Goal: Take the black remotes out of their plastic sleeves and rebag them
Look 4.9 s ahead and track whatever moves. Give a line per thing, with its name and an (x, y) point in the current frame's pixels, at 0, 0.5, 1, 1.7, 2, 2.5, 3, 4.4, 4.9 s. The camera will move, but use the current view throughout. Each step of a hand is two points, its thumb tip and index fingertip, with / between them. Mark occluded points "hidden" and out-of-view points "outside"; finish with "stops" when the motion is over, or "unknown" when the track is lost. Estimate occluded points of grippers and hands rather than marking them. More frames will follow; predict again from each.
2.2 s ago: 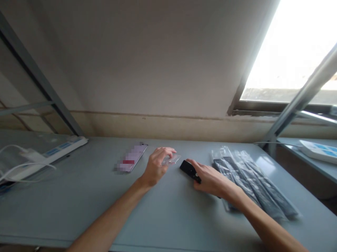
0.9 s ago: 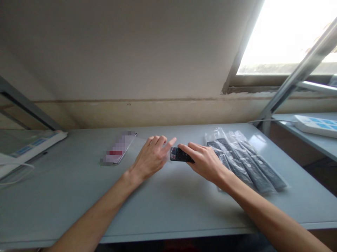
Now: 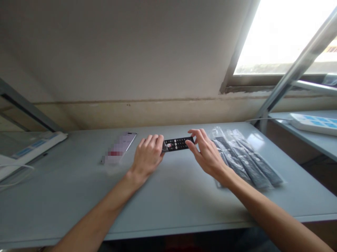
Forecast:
black remote: (174, 145) (169, 149) (165, 153) (178, 139) (176, 141) (166, 147) (154, 151) (150, 154) (169, 156)
clear plastic sleeve: (145, 154) (144, 156) (147, 159) (158, 144) (159, 146) (162, 148) (159, 150) (157, 151) (172, 151)
left hand: (162, 146)/(163, 145) (162, 148)/(166, 143) (166, 153)/(178, 133) (151, 145)/(156, 141) (156, 147)/(159, 145) (158, 149)/(161, 147) (158, 150)/(161, 148) (163, 150)/(166, 147) (171, 157)/(176, 141)
right hand: (186, 143)/(187, 136) (184, 141)/(185, 145) (183, 145)/(187, 142) (199, 130)/(205, 134) (197, 131)/(203, 136) (188, 139)/(193, 144) (185, 143)/(179, 149) (181, 146)/(177, 155) (195, 133)/(195, 138)

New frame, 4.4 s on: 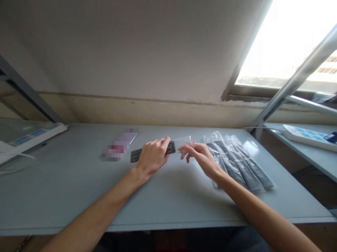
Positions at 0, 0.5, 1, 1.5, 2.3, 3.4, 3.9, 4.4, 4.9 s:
black remote: (153, 152) (170, 155) (183, 162) (197, 162) (202, 164) (198, 169) (169, 163) (168, 162) (166, 161)
clear plastic sleeve: (160, 149) (175, 150) (186, 158) (197, 159) (201, 162) (197, 166) (169, 160) (168, 158) (166, 159)
black remote: (254, 167) (254, 167) (254, 167) (254, 167) (254, 167) (239, 168) (209, 156) (215, 155) (215, 155)
clear plastic sleeve: (252, 164) (252, 164) (252, 164) (252, 164) (252, 164) (237, 165) (208, 153) (214, 152) (213, 152)
black remote in clear sleeve: (217, 165) (217, 165) (217, 165) (217, 165) (217, 165) (208, 165) (181, 161) stops
black remote in clear sleeve: (230, 162) (230, 162) (230, 162) (230, 162) (230, 162) (217, 160) (190, 155) stops
black remote in clear sleeve: (244, 169) (244, 169) (244, 169) (244, 169) (244, 169) (230, 171) (202, 165) (205, 159) (206, 161)
left hand: (165, 149)/(168, 146) (172, 157)/(178, 141) (186, 166)/(189, 152) (189, 176)/(199, 166) (188, 177)/(203, 169) (193, 174)/(200, 160) (183, 162)/(188, 146) (177, 156)/(183, 142) (175, 156)/(181, 144)
right hand: (185, 145)/(180, 154) (198, 134)/(197, 139) (202, 133)/(203, 137) (204, 134)/(206, 128) (188, 151)/(185, 142) (211, 152)/(210, 142) (186, 149)/(178, 137) (184, 150)/(181, 137) (185, 151)/(181, 140)

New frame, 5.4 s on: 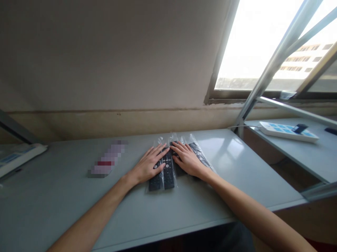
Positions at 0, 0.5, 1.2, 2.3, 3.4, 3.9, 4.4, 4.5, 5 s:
black remote: (201, 157) (201, 157) (201, 157) (200, 153) (167, 150) (165, 151) (158, 150) (157, 148) (161, 143)
clear plastic sleeve: (200, 155) (200, 155) (200, 155) (198, 150) (161, 148) (158, 149) (151, 148) (151, 146) (154, 143)
left hand: (164, 164)/(170, 149) (166, 166)/(171, 149) (169, 173)/(170, 149) (169, 165)/(173, 154) (157, 147)/(157, 153) (154, 147)/(154, 152) (145, 144)/(148, 151) (145, 144)/(148, 150) (150, 145)/(152, 148)
right hand: (174, 156)/(169, 146) (174, 157)/(169, 147) (176, 153)/(173, 143) (193, 146)/(196, 142) unknown

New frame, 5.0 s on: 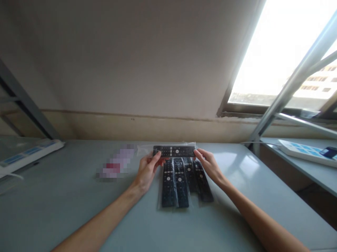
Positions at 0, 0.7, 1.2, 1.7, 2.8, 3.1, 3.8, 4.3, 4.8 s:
black remote: (168, 184) (168, 184) (168, 184) (168, 184) (172, 180) (191, 171) (216, 173) stops
clear plastic sleeve: (168, 181) (168, 181) (168, 181) (168, 181) (172, 177) (190, 168) (215, 170) stops
black remote: (174, 151) (180, 153) (185, 151) (172, 154) (164, 148) (164, 148) (166, 150) (172, 155) (166, 158)
clear plastic sleeve: (167, 150) (178, 152) (185, 150) (188, 147) (177, 141) (178, 141) (183, 144) (192, 149) (197, 144)
black remote in clear sleeve: (181, 183) (181, 183) (181, 183) (181, 183) (183, 180) (201, 172) (226, 174) stops
black remote in clear sleeve: (190, 174) (190, 174) (190, 174) (190, 174) (191, 168) (208, 163) (230, 168) stops
black remote in clear sleeve: (202, 181) (202, 181) (202, 181) (202, 181) (202, 171) (218, 169) (244, 173) stops
left hand: (162, 152)/(163, 156) (157, 151)/(159, 149) (160, 154)/(160, 152) (161, 154)/(161, 153) (153, 149)/(150, 151) (153, 149)/(150, 150) (154, 151)/(152, 150) (162, 152)/(160, 153) (158, 151)/(157, 153)
right hand: (194, 150)/(195, 161) (201, 147)/(202, 153) (212, 141)/(211, 147) (216, 139)/(216, 143) (171, 192)/(162, 182) (186, 171)/(183, 173) (203, 146)/(200, 153) (213, 142)/(211, 144) (216, 139)/(217, 140)

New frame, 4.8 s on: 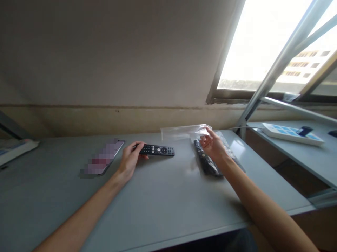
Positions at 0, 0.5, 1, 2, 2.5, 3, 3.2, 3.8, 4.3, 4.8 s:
black remote: (155, 150) (159, 149) (162, 155) (169, 189) (168, 191) (168, 192) (167, 189) stops
clear plastic sleeve: (185, 133) (158, 176) (176, 160) (184, 148) (167, 148) (161, 148) stops
left hand: (146, 143)/(146, 145) (146, 141)/(150, 144) (160, 163)/(161, 156) (177, 188)/(184, 188) (175, 182)/(181, 183) (170, 173)/(179, 169) (167, 166)/(173, 155) (157, 159)/(155, 147) (157, 160)/(156, 148) (156, 158)/(160, 147)
right hand: (205, 127)/(206, 128) (178, 158)/(178, 151) (197, 134)/(196, 130) (200, 135)/(201, 128) (189, 143)/(189, 139) (186, 146)/(188, 134) (188, 145)/(187, 131) (176, 159)/(173, 147) (179, 156)/(174, 148) (199, 163)/(196, 162)

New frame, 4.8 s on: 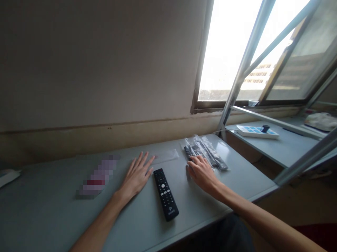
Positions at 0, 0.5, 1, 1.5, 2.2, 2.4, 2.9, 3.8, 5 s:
black remote: (194, 162) (190, 161) (185, 160) (165, 141) (155, 151) (157, 153) (160, 156) (163, 153) (167, 150)
clear plastic sleeve: (193, 160) (189, 159) (184, 158) (160, 138) (149, 151) (151, 153) (154, 155) (158, 153) (162, 151)
black remote: (165, 194) (165, 194) (149, 189) (139, 189) stops
left hand: (152, 168)/(154, 157) (176, 195)/(179, 194) (163, 183)/(154, 191) (142, 152)/(146, 149) (143, 154)/(139, 153) (139, 151)/(138, 151) (142, 152)/(143, 152) (135, 152)/(141, 151) (143, 154)/(144, 152)
right hand: (190, 166)/(188, 166) (189, 168)/(184, 164) (194, 163)/(185, 151) (172, 149)/(175, 138) (172, 154)/(174, 155) (173, 155)/(174, 154) (177, 147)/(182, 159) (178, 147)/(177, 156) (184, 141)/(183, 151)

